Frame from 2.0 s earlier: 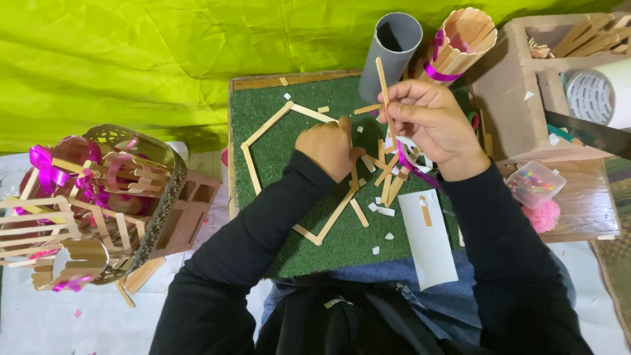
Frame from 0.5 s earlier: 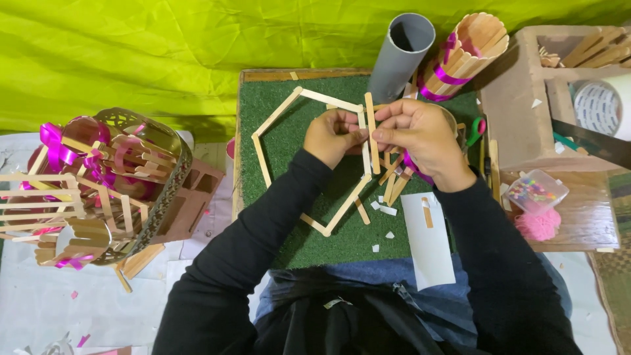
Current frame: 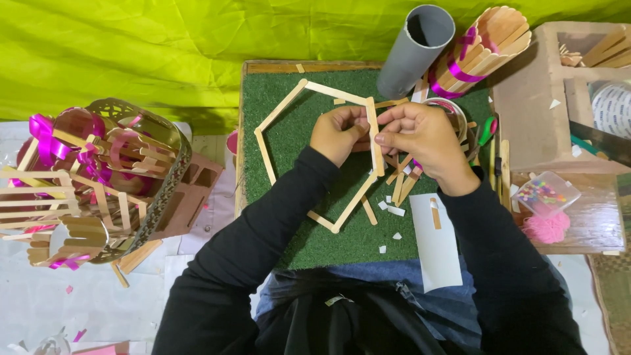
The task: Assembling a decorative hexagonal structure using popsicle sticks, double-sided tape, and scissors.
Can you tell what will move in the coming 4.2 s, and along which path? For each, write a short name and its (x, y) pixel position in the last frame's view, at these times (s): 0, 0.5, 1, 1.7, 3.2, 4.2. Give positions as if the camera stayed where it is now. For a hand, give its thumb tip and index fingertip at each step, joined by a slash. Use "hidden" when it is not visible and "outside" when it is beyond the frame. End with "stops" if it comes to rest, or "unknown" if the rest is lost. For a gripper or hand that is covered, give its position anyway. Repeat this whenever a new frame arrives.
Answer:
left hand: (365, 121)/(368, 112) (364, 122)/(367, 112) (363, 123)/(367, 113) (364, 125)/(367, 114) (369, 128)/(368, 120) (357, 132)/(348, 121)

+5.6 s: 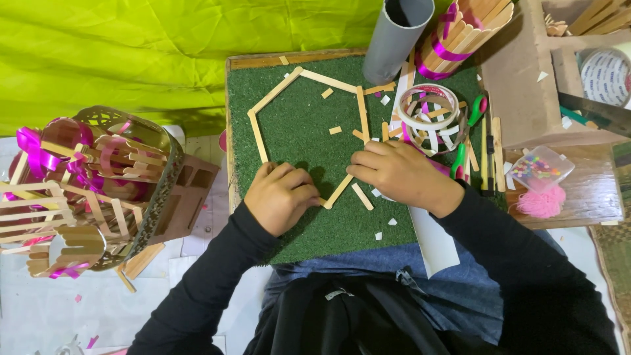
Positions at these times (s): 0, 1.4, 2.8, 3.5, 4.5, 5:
thin white double-sided tape roll: (429, 106) (426, 125) (392, 200) (386, 198) (389, 200) (396, 209)
green-handled scissors: (467, 128) (467, 128) (467, 128) (473, 151) (467, 133) (554, 156)
left hand: (325, 197)/(311, 195) (426, 114)/(434, 93) (427, 182)/(438, 167) (430, 177)/(433, 165) (425, 177)/(436, 158) (419, 182)/(430, 176)
right hand: (357, 167)/(350, 168) (421, 162)/(417, 162) (494, 130)/(496, 120) (465, 165)/(465, 114) (467, 161)/(486, 105) (504, 196)/(529, 136)

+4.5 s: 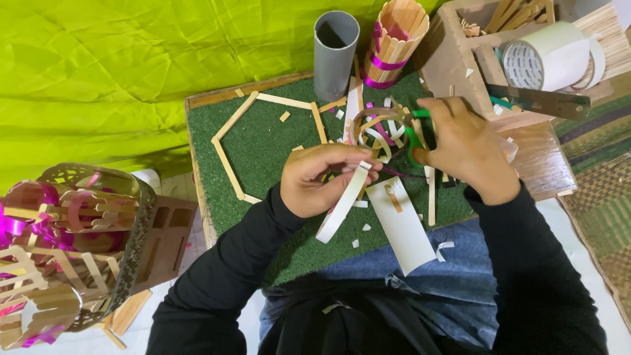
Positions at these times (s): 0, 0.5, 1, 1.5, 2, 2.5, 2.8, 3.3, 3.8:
thin white double-sided tape roll: (342, 203) (351, 211) (372, 195) (374, 187) (369, 184) (373, 187) (375, 190) stops
green-handled scissors: (411, 130) (466, 140) (401, 222) (388, 209) (426, 185) (432, 178) (429, 180) stops
left hand: (366, 177)/(368, 158) (363, 182)/(367, 175) (369, 180)/(370, 168) (382, 179)/(380, 155) (372, 179)/(376, 151) (374, 185)/(385, 159) (377, 188)/(389, 163) (379, 193)/(391, 167) (379, 194)/(392, 166)
right hand: (418, 155)/(424, 102) (436, 182)/(448, 125) (374, 227)/(407, 195) (366, 208)/(388, 184) (447, 214)/(438, 176) (460, 207)/(447, 172) (459, 202)/(440, 174) (459, 206)/(439, 175) (456, 207)/(437, 179)

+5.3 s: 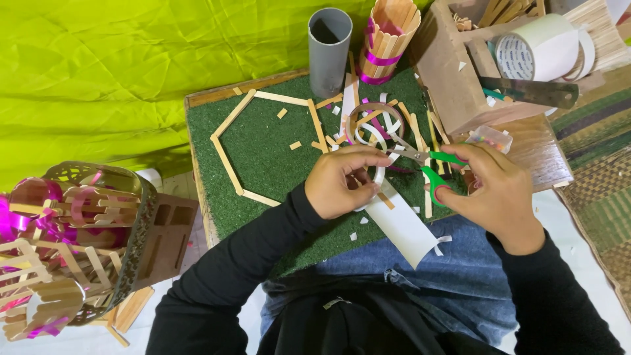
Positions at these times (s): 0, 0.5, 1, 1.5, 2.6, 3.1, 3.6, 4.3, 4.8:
green-handled scissors: (425, 162) (446, 147) (431, 146) (426, 155) (419, 182) (414, 181) (454, 168) (443, 165) (420, 169)
left hand: (372, 190)/(387, 164) (371, 196)/(385, 178) (363, 178)/(376, 158) (364, 175)/(370, 156) (370, 190)/(387, 174) (369, 183)/(382, 172) (371, 185)/(375, 179) (381, 185)/(384, 178) (388, 178)/(384, 157)
right hand: (441, 188)/(446, 149) (459, 172)/(472, 135) (443, 179)/(461, 150) (421, 184)/(441, 169) (432, 217)/(426, 180) (415, 213)/(420, 182) (439, 208)/(450, 167) (428, 201)/(451, 153) (423, 203)/(432, 157)

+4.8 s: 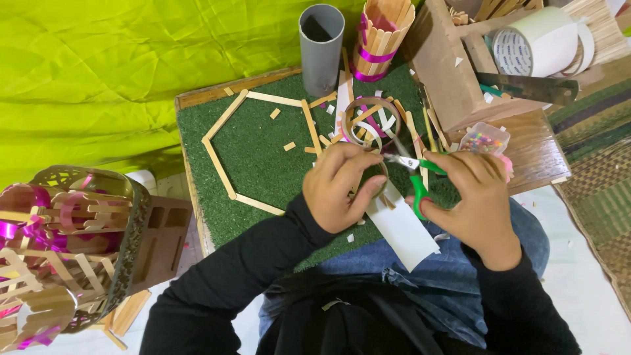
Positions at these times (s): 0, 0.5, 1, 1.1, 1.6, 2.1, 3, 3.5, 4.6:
green-handled scissors: (415, 168) (398, 178) (390, 180) (391, 178) (397, 172) (398, 188) (384, 157) (390, 147) (390, 147)
small white piece of tape: hidden hidden hidden hidden (375, 162) (373, 164) (357, 159) (365, 166) (378, 186)
left hand: (382, 178)/(378, 157) (361, 161)/(361, 160) (365, 166)/(363, 153) (356, 161)/(357, 152) (371, 170)/(372, 163) (372, 165)/(374, 168) (352, 152)/(357, 145) (361, 161)/(363, 151) (381, 196)/(370, 140)
right hand: (419, 201)/(427, 155) (412, 202)/(419, 159) (403, 200)/(410, 164) (401, 198)/(412, 161) (400, 197)/(415, 160) (396, 222)/(404, 170) (389, 177)/(388, 173) (363, 176)/(367, 166) (381, 183)/(386, 188)

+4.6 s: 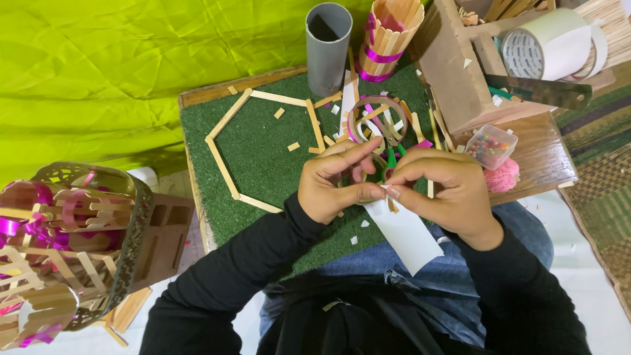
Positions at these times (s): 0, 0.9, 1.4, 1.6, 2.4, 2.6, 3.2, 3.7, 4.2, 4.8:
small white piece of tape: (385, 187) (382, 185) (388, 190) (389, 190) (463, 147) hidden hidden hidden hidden hidden
left hand: (387, 197)/(377, 141) (383, 190)/(382, 153) (391, 197)/(383, 151) (390, 198)/(383, 150) (379, 215)/(387, 158) (377, 204)/(383, 154) (375, 175)/(378, 148) (373, 170)/(376, 146) (378, 171)/(384, 150) (386, 208)/(381, 186)
right hand: (387, 185)/(392, 189) (388, 176)/(390, 186) (390, 188)/(391, 194) (392, 185)/(390, 191) (468, 154)/(473, 153) (541, 126)/(539, 131) (540, 95)/(545, 100) (546, 114)/(539, 103) (549, 117)/(552, 106) (401, 178)/(415, 147)

